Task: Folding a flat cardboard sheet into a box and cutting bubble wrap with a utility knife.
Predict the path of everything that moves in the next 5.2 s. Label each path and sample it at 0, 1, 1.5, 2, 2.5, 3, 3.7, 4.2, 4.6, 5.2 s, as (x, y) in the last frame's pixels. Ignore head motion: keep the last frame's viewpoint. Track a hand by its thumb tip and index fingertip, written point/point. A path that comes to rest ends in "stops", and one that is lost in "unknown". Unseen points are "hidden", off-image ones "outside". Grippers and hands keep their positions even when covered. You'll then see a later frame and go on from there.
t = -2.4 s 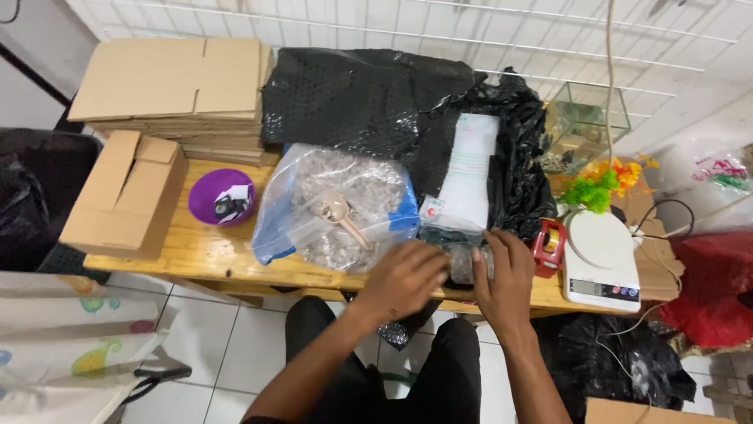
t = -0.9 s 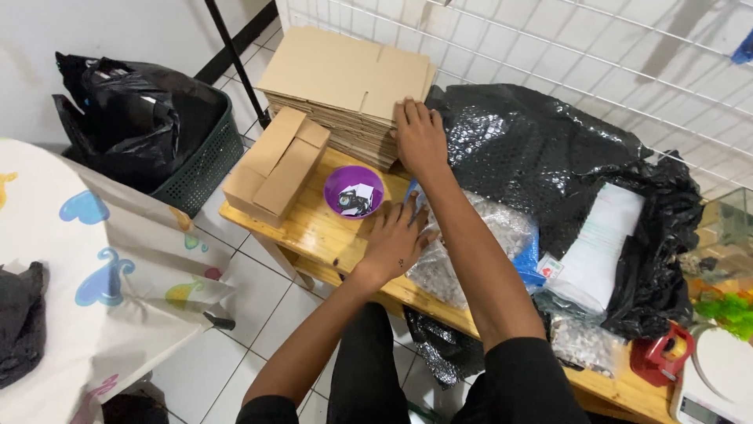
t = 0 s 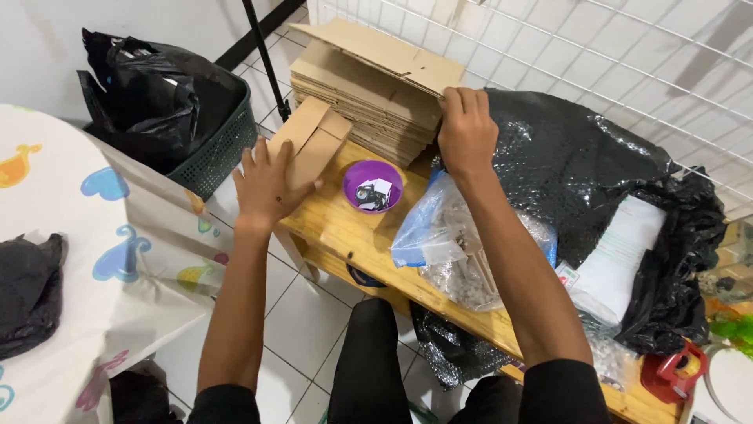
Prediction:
brown cardboard box blank: (379, 54) (378, 59) (381, 56) (401, 41) (558, 96) outside outside outside outside outside
left hand: (317, 185)/(288, 143) (309, 178)/(281, 145) (311, 173)/(288, 144) (319, 176)/(300, 135) (428, 163)/(403, 106) (537, 246)/(514, 181) (595, 301)/(581, 239) (543, 256)/(531, 220) (497, 243)/(529, 210) (519, 227)/(553, 205)
right hand: (444, 98)/(447, 96) (431, 113)/(433, 104) (440, 104)/(443, 99) (466, 101)/(463, 93) (599, 167)/(576, 150) (643, 299)/(724, 269) (691, 359)/outside outside/(708, 334) (666, 373)/(729, 335) (676, 379)/(740, 356)

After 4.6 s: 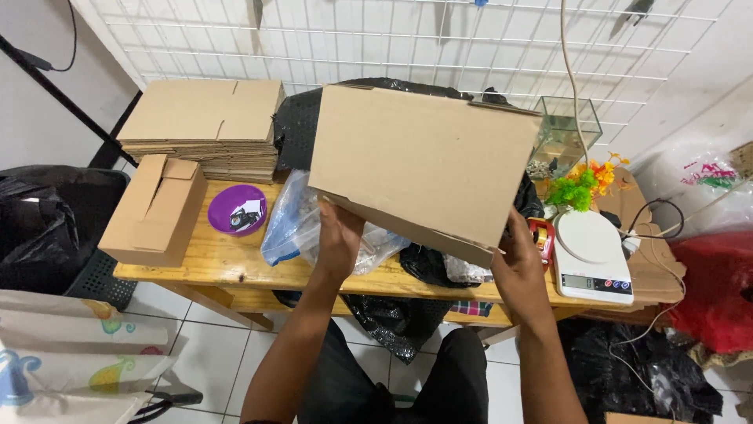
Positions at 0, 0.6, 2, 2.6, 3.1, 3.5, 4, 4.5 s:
brown cardboard box blank: (421, 167) (409, 198) (452, 214) (434, 223) (411, 239) (391, 247) (404, 255) (411, 260)
left hand: (316, 204)/(343, 169) (308, 181)/(347, 156) (357, 161)/(374, 168) (370, 201)/(362, 163) (358, 214)/(349, 164) (346, 204)/(339, 168) (372, 210)/(360, 174) (369, 214)/(356, 178)
right hand: (482, 245)/(503, 196) (489, 246)/(507, 206) (482, 267)/(480, 258) (466, 272)/(462, 265) (441, 303)/(448, 307) (418, 329)/(421, 308) (419, 340)/(416, 322) (441, 327)/(439, 298)

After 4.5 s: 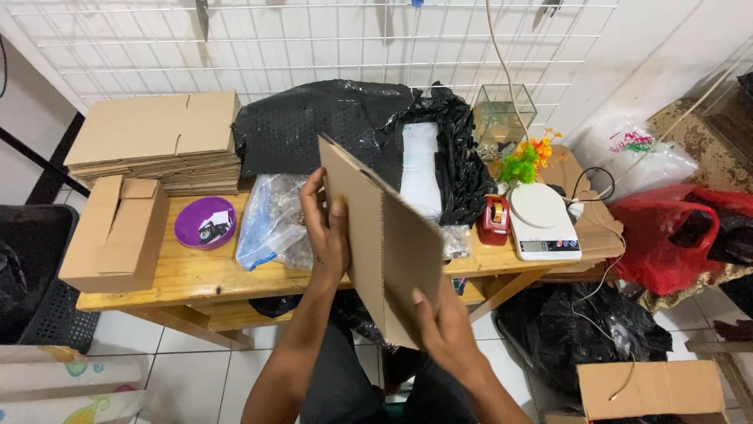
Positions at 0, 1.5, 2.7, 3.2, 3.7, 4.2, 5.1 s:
brown cardboard box blank: (382, 239) (416, 246) (390, 221) (388, 215) (382, 188) stops
left hand: (338, 201)/(321, 171) (395, 296)/(371, 217) (330, 210)/(330, 164) (339, 202)/(337, 163) (340, 184)/(332, 145) (350, 194)/(331, 144) (358, 158)/(351, 137)
right hand: (418, 295)/(412, 271) (425, 254)/(433, 223) (424, 250)/(432, 195) (415, 233)/(425, 183) (415, 208)/(414, 163) (404, 216)/(407, 161) (378, 189)/(392, 161)

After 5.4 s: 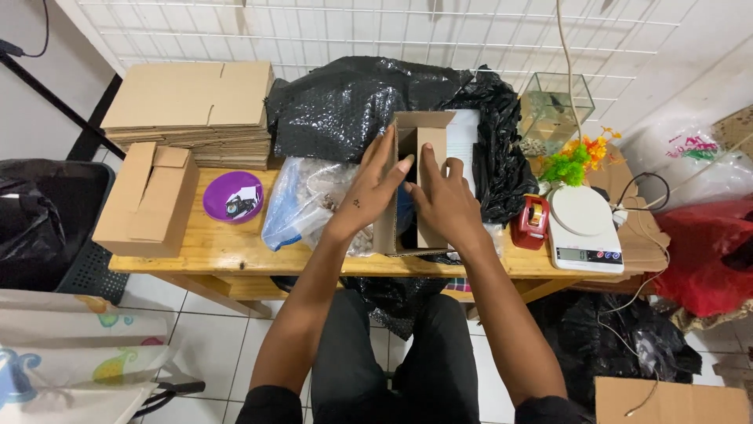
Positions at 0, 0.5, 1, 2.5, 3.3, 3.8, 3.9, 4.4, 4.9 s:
left hand: (411, 159)/(393, 121) (413, 161)/(400, 124) (413, 163)/(405, 126) (390, 194)/(398, 145) (423, 190)/(405, 146) (417, 191)/(412, 158) (414, 192)/(412, 160) (414, 189)/(407, 160) (406, 184)/(402, 158)
right hand: (410, 185)/(427, 148) (407, 189)/(419, 148) (410, 187)/(430, 154) (410, 248)/(409, 246) (411, 225)/(413, 206) (442, 180)/(449, 159) (440, 153)/(449, 129) (415, 122)/(412, 111) (422, 120)/(415, 108)

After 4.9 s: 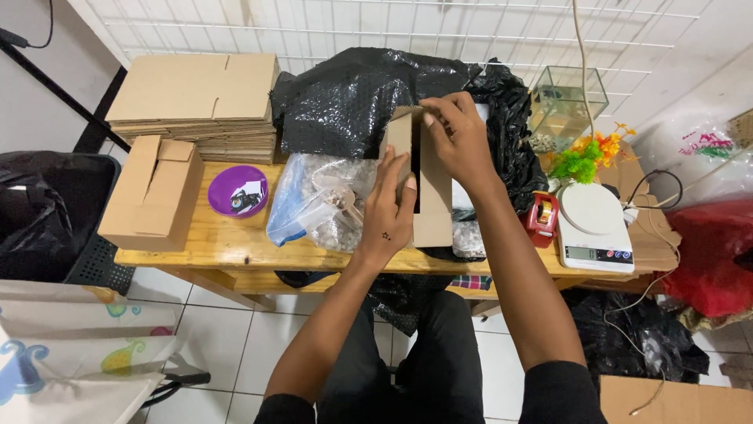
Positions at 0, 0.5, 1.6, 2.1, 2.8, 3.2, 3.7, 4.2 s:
left hand: (412, 182)/(409, 155) (425, 188)/(415, 163) (414, 186)/(413, 161) (417, 185)/(402, 142) (413, 175)/(402, 108) (418, 170)/(409, 105) (420, 170)/(406, 111) (419, 169)/(405, 117)
right hand: (429, 115)/(422, 103) (436, 120)/(421, 100) (451, 125)/(441, 104) (426, 149)/(437, 132) (421, 155)/(457, 92) (435, 146)/(466, 103) (458, 144)/(470, 116) (468, 143)/(476, 118)

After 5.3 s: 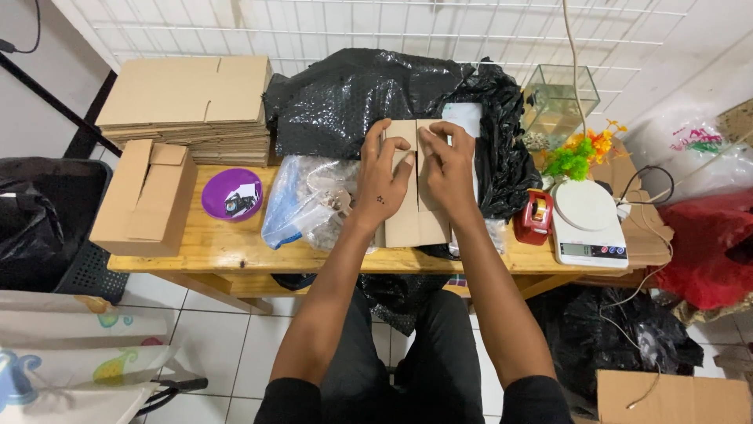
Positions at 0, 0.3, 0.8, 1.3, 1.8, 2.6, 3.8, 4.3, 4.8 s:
brown cardboard box blank: (416, 184) (416, 182) (415, 183) (419, 184) (425, 184) (454, 124) (417, 178) stops
left hand: (408, 156)/(408, 149) (412, 153)/(405, 125) (408, 149)/(400, 118) (418, 149)/(390, 112) (421, 150)/(382, 113) (422, 211)/(396, 132) (402, 188)/(382, 181) (389, 181)/(387, 197) (365, 188)/(378, 199)
right hand: (431, 149)/(418, 132) (428, 148)/(422, 126) (425, 154)/(416, 131) (427, 149)/(451, 117) (459, 136)/(468, 115) (511, 180)/(507, 136) (451, 202)/(453, 176) (452, 190)/(448, 184) (466, 193)/(454, 187)

